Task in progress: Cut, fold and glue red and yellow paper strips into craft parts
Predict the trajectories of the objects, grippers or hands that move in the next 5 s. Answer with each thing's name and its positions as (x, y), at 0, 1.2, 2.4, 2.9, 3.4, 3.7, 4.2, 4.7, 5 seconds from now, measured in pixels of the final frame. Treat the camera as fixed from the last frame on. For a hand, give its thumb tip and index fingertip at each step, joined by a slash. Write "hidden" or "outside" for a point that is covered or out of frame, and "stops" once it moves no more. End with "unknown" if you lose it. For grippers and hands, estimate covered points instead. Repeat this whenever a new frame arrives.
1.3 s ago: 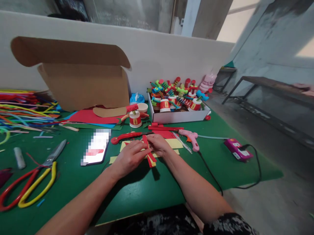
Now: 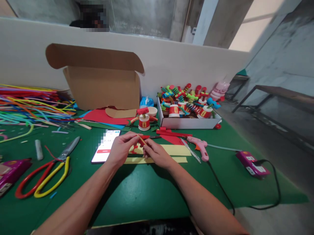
bunch of red and yellow paper strips: (144, 142) (160, 134) (136, 134) (138, 134) (137, 136) (136, 138) (139, 131) (136, 136) (136, 136)
left hand: (141, 136)/(142, 135) (148, 142)/(147, 143) (144, 144)/(145, 141) (131, 133)/(131, 123) (127, 135)/(129, 126) (125, 134)/(126, 128) (121, 126)/(124, 122) (129, 130)/(128, 125) (126, 130)/(125, 124)
right hand: (142, 145)/(142, 149) (149, 138)/(145, 143) (143, 144)/(143, 148) (149, 141)/(150, 146) (149, 142)/(149, 148) (147, 144)/(150, 151) (151, 139)/(152, 146) (148, 143)/(148, 150) (148, 143)/(149, 150)

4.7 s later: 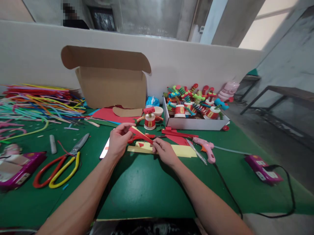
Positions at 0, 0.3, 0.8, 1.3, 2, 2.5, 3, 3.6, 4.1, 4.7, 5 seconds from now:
scissors with red and yellow handles: (64, 161) (64, 161) (64, 161) (64, 161) (64, 161) (67, 161) (100, 158) (134, 165) (139, 163) (137, 165) (121, 158)
bunch of red and yellow paper strips: (142, 135) (142, 135) (141, 133) (143, 134) (144, 133) (147, 130) (159, 126) (162, 126) (161, 127) (158, 131) (164, 122)
left hand: (136, 129)/(135, 124) (133, 128)/(132, 123) (151, 139)/(151, 139) (140, 129)/(142, 129) (118, 123)/(119, 122) (73, 161)/(70, 158) (114, 152)/(118, 145) (142, 162)/(152, 146) (147, 156)/(156, 146) (145, 152)/(149, 153) (136, 148)/(135, 149)
right hand: (153, 142)/(154, 149) (153, 142)/(154, 149) (154, 141)/(152, 147) (155, 142)/(154, 148) (157, 141)/(156, 146) (159, 138)/(159, 144) (168, 133)/(169, 139) (170, 136)/(169, 139) (169, 137)/(168, 140) (168, 138)/(167, 142) (171, 134)/(170, 137)

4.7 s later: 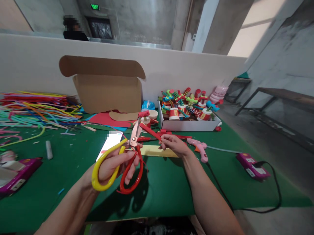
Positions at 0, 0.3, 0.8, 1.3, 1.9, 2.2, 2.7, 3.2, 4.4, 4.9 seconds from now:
scissors with red and yellow handles: (125, 159) (112, 154) (139, 156) (136, 161) stops
bunch of red and yellow paper strips: (152, 133) (157, 124) (166, 117) (155, 122) (144, 144) (150, 155) (152, 157) hidden hidden hidden
red paper strip: hidden hidden hidden hidden hidden hidden hidden (147, 152) (146, 150) (141, 147)
yellow paper strip: hidden hidden hidden hidden hidden hidden hidden (148, 156) (149, 156) (152, 168)
yellow paper strip: hidden hidden hidden hidden hidden hidden hidden (163, 152) (163, 161) (163, 161)
left hand: (138, 152)/(142, 153) (129, 148)/(128, 150) (135, 160)/(139, 151) (140, 148)/(141, 143) (148, 140)/(145, 146) (155, 148)/(151, 153) (154, 149)/(151, 152) (153, 148)/(147, 153) (153, 147)/(148, 152) (148, 141)/(147, 144)
right hand: (161, 139)/(161, 143) (164, 135)/(164, 138) (169, 128)/(167, 131) (159, 133)/(157, 136) (147, 141)/(148, 142) (148, 143)/(150, 145) (149, 143)/(148, 146) (160, 145)/(165, 144) (147, 144)/(149, 147) (144, 151)/(145, 154)

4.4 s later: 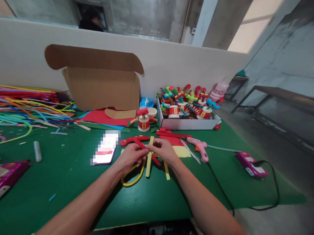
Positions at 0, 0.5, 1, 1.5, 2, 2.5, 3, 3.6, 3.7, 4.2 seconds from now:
red paper strip: (146, 151) (140, 148) (139, 153) (137, 158) (136, 157) (135, 158) (135, 158) (136, 159) (136, 157) (133, 154)
yellow paper strip: (149, 158) (153, 171) (154, 154) (154, 164) (159, 155) (160, 156) (165, 156) (150, 146) (153, 141) (164, 158)
left hand: (154, 148)/(148, 153) (148, 142)/(147, 144) (148, 142)/(145, 144) (150, 145)/(146, 149) (148, 142)/(144, 145) (148, 143)/(144, 146) (147, 142)/(144, 145) (151, 144)/(147, 150) (150, 144)/(148, 150) (145, 140)/(143, 150)
right hand: (147, 146)/(148, 148) (144, 154)/(145, 155) (154, 140)/(151, 139) (147, 152)/(144, 160) (154, 139)/(154, 142) (150, 143)/(151, 146) (152, 144)/(154, 146) (158, 135)/(159, 134) (160, 134)/(162, 133) (169, 128)/(166, 129)

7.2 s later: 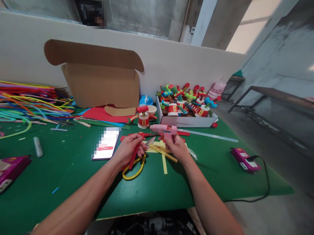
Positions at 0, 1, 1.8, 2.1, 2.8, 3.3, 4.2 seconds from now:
pink hot glue gun: (166, 131) (160, 135) (160, 134) (160, 135) (160, 135) (160, 136) (170, 132)
right hand: (164, 137)/(162, 136) (160, 142)/(159, 142) (160, 142)/(160, 143) (160, 142)/(160, 143) (160, 142)/(161, 143) (159, 142)/(161, 146) (171, 136)/(172, 144)

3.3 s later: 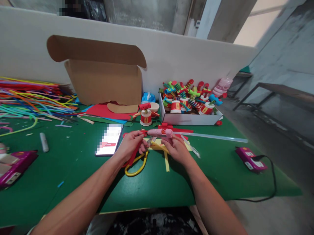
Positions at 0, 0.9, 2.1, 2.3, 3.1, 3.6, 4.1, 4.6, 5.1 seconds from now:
pink hot glue gun: (162, 133) (173, 130) (199, 138) (197, 138) (199, 140) stops
yellow paper strip: (159, 148) (159, 148) (159, 148) (159, 148) (159, 148) (158, 147) (158, 146) (154, 144) (151, 139)
right hand: (162, 140)/(164, 143) (173, 134)/(175, 142) (198, 139)/(200, 144) (199, 139)/(203, 142) (157, 141)/(155, 142) (151, 129)/(150, 132) (157, 139)/(157, 140) (154, 139)/(156, 140) (149, 134)/(152, 136)

